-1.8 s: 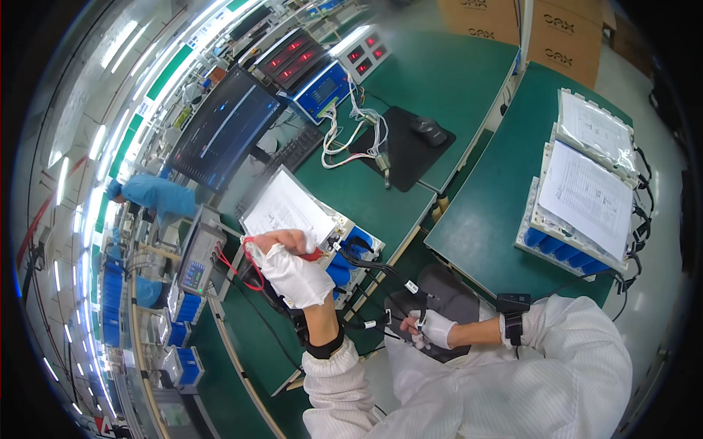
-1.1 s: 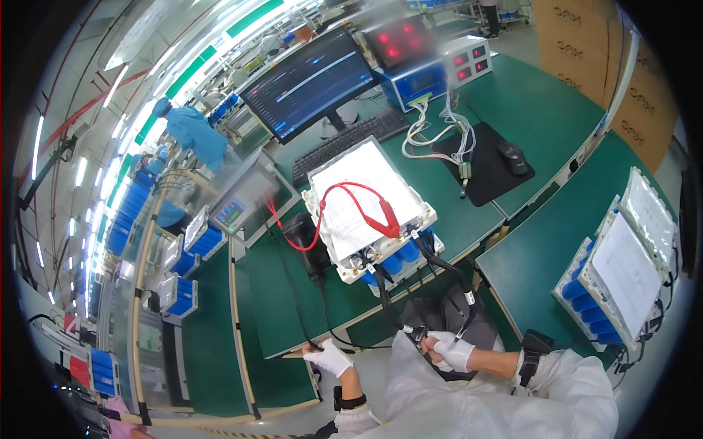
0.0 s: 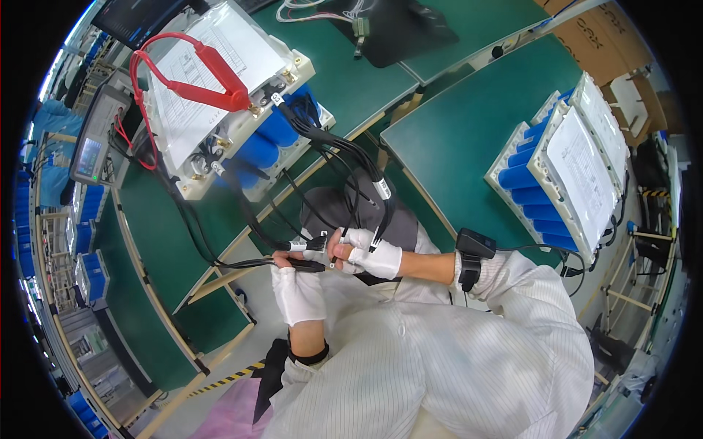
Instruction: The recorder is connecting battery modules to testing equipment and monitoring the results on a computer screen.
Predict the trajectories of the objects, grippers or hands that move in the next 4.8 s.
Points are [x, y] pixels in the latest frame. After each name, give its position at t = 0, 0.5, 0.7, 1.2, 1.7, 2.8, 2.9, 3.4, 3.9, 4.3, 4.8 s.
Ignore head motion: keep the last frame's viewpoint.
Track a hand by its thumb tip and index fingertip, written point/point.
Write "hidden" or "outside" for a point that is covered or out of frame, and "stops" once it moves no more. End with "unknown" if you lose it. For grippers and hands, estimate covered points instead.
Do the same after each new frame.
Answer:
black test probe leads: [294, 264] [289, 267] [289, 267] [283, 265] [283, 265] [239, 295] [247, 291] [309, 252] [308, 251] [304, 249] [294, 235]
black battery cable harness with white label: [381, 189] [382, 191] [382, 191] [382, 191] [382, 191] [384, 189] [381, 190] [371, 190] stops
left hand: [274, 260]/[290, 255] [270, 255]/[280, 246] [276, 254]/[283, 251] [285, 250]/[295, 253] [281, 251]/[296, 252] [256, 288]/[238, 283] [261, 291]/[239, 288] [322, 235]/[323, 236] [323, 235]/[325, 239] [323, 238]/[320, 236] [329, 313]/[316, 288]
right hand: [334, 250]/[333, 257] [387, 146]/[388, 137] [420, 40]/[436, 24] [414, 32]/[424, 13] [414, 33]/[420, 13] [345, 267]/[352, 272] [347, 271]/[352, 272] [341, 258]/[330, 254] [347, 253]/[333, 235] [346, 241]/[345, 236] [359, 211]/[357, 200]

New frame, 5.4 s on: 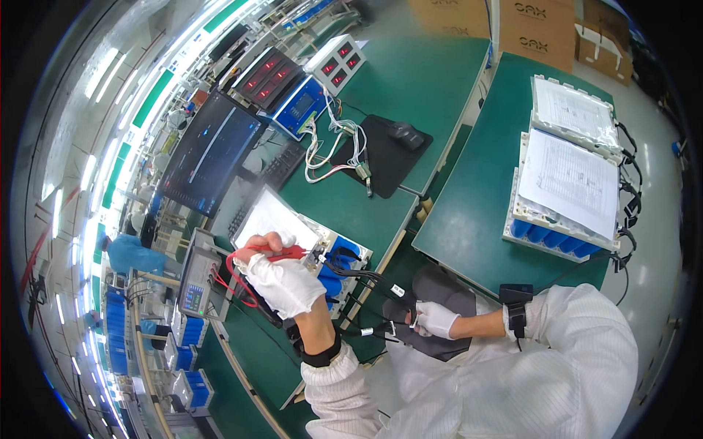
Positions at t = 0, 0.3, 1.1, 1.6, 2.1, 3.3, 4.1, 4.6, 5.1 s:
red alligator clip test leads: [286, 254] [300, 241] stops
black test probe leads: [368, 338] [368, 338] [368, 338] [326, 377] [381, 368] [378, 358] [386, 354] stops
left hand: [239, 250]/[261, 243] [257, 233]/[279, 229] [280, 367]/[259, 370] [333, 375]/[330, 375] [363, 362]/[365, 357] [359, 350]/[367, 344] [374, 347]/[377, 348] stops
right hand: [413, 315]/[416, 323] [413, 316]/[414, 324] [409, 329]/[411, 334] [407, 338]/[419, 351] [412, 336]/[409, 336] [416, 242]/[416, 236] [403, 147]/[399, 128] stops

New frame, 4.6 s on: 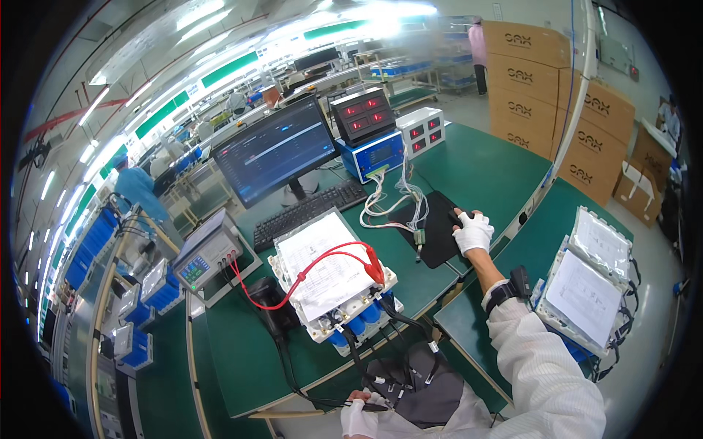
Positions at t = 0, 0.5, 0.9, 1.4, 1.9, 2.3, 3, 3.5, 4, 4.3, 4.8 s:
black battery cable harness with white label: [433, 347] [433, 347] [433, 347] [433, 347] [433, 347] [433, 347] [433, 347] [433, 346] [426, 348] [416, 349] [403, 353]
left hand: [364, 396]/[364, 396] [362, 399]/[362, 394] [363, 399]/[361, 391] [362, 399]/[358, 392] [365, 397]/[358, 390] [364, 399]/[357, 391] [356, 395]/[359, 391] [362, 406]/[359, 400] [390, 409]/[383, 400] [390, 380]/[390, 385] [393, 384]/[392, 388]
right hand: [457, 229]/[458, 212] [459, 229]/[459, 212] [462, 229]/[461, 213] [461, 229]/[461, 211] [455, 230]/[455, 213] [452, 230]/[454, 213] [460, 269]/[466, 254] [400, 400]/[403, 413] [404, 415]/[408, 411] [414, 406]/[391, 396] [406, 411]/[386, 397]

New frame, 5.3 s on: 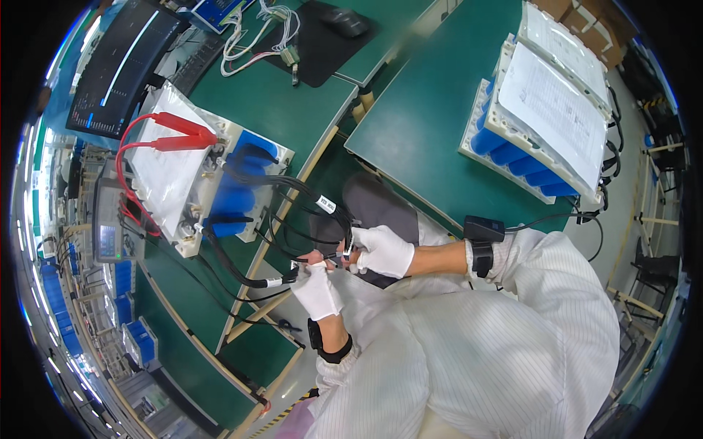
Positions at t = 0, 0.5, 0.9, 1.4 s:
red alligator clip test leads: [188, 136] [188, 136] [175, 110] [169, 332]
black test probe leads: [305, 264] [286, 291] stops
black battery cable harness with white label: [326, 204] [344, 189] [355, 187] [330, 219]
left hand: [312, 250]/[315, 256] [362, 320]/[358, 307] [178, 92]/[207, 99] [151, 310]/[164, 322]
right hand: [358, 256]/[344, 247] [359, 243]/[353, 235] [367, 175]/[357, 170] [321, 130]/[318, 138]

